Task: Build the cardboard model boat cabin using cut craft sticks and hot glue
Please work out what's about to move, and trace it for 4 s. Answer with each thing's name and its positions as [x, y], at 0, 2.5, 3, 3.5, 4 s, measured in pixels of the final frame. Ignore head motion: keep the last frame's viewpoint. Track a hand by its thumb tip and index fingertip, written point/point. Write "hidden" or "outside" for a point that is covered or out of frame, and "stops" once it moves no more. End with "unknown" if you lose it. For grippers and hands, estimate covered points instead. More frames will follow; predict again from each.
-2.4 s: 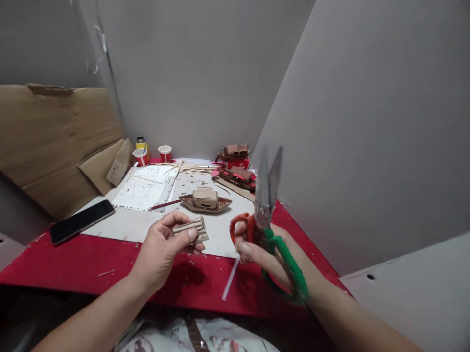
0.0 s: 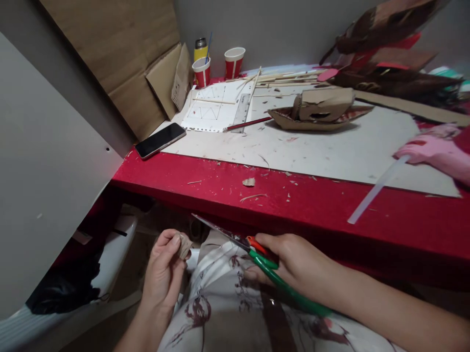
scissors with red and green handles: [248, 247] [299, 231] [298, 235] [298, 235] [301, 234]
small corrugated cardboard piece: [183, 245] [270, 168] [263, 170] [271, 170] [274, 172]
left hand: [181, 236]/[177, 236] [273, 168]/[261, 162] [278, 176]/[263, 174] [283, 176]/[270, 173] [287, 177]/[274, 175]
right hand: [244, 272]/[266, 265] [309, 251]/[280, 243] [288, 250]/[282, 245] [289, 252]/[287, 243] [294, 251]/[296, 248]

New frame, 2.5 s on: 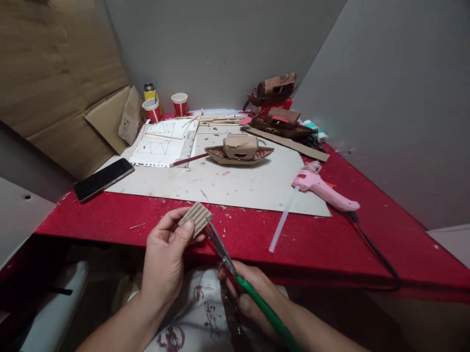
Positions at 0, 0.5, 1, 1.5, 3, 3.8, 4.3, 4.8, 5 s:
scissors with red and green handles: [234, 273] [234, 276] [233, 277] [235, 276] [234, 284] [211, 309] [247, 277] [283, 246] [298, 234]
small corrugated cardboard piece: [196, 218] [189, 223] [195, 222] [198, 223] [205, 237] [143, 315] [152, 248] [198, 188] [212, 172]
left hand: [195, 221]/[190, 211] [198, 230]/[190, 225] [204, 229]/[197, 223] [208, 229]/[199, 225] [201, 227]/[194, 224] [142, 298]/[139, 296] [149, 255]/[146, 237] [194, 187]/[177, 181] [205, 164]/[191, 161]
right hand: [236, 300]/[223, 285] [224, 298]/[224, 288] [224, 301]/[226, 287] [227, 301]/[233, 291] [225, 303]/[236, 306] outside/[217, 343] unknown

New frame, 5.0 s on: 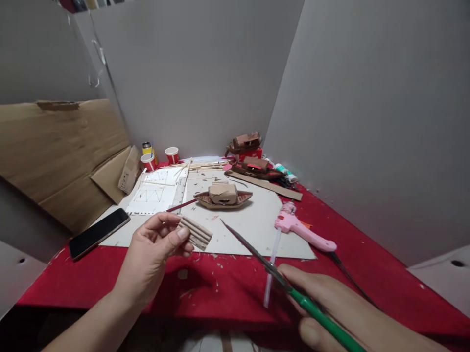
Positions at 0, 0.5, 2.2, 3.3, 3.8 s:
scissors with red and green handles: [286, 286] [270, 270] [271, 279] [268, 282] [265, 284]
small corrugated cardboard piece: [195, 234] [208, 214] [221, 226] [223, 229] [230, 237]
left hand: [189, 228]/[179, 223] [200, 212]/[199, 204] [211, 222]/[207, 217] [214, 227]/[198, 221] [222, 233]/[204, 230]
right hand: [299, 328]/[270, 271] [271, 294]/[256, 265] [272, 305]/[267, 296] [261, 299]/[277, 310] [263, 313]/[273, 308]

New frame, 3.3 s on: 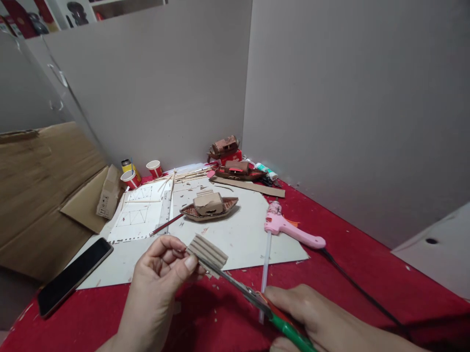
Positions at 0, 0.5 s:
small corrugated cardboard piece: [208, 255] [215, 264]
left hand: [197, 256]/[181, 250] [205, 262]/[187, 260]
right hand: [260, 336]/[280, 342] [265, 351]/[275, 340]

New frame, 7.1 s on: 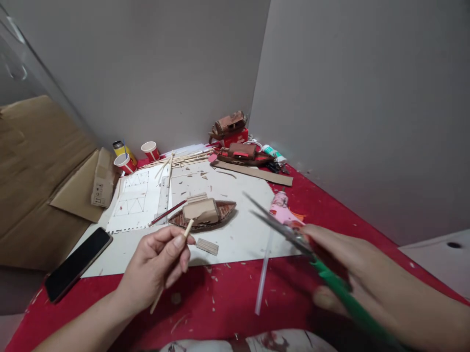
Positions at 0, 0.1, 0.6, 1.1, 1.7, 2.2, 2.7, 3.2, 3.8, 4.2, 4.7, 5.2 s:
scissors with red and green handles: [308, 251] [300, 260] [256, 265] [243, 261] [234, 261] [222, 267] [216, 264] [216, 271] [210, 264] [241, 246] [223, 179] [201, 181]
thin wooden craft stick: [173, 265] [180, 280] [195, 279] [193, 266] [190, 269] [182, 282] [179, 275] [177, 285] [174, 278] [155, 256] [143, 252] [153, 249]
left hand: [187, 237]/[192, 246] [192, 244]/[201, 254] [208, 251]/[209, 264] [204, 250]/[206, 264] [201, 255]/[197, 279] [196, 261]/[189, 286] [192, 258]/[182, 283] [195, 265]/[185, 282] [190, 262]/[176, 287] [166, 229]/[171, 233] [163, 224]/[172, 235] [170, 235]/[175, 249]
right hand: [295, 283]/[285, 245] [292, 290]/[281, 248] [258, 310]/[256, 259] [255, 282]/[250, 267] [251, 281]/[246, 269] [252, 302]/[239, 283] [241, 300]/[238, 294] [240, 307]/[235, 292] [222, 292]/[226, 274] [255, 258]/[255, 254] [229, 184]/[231, 177] [177, 234]/[181, 234]

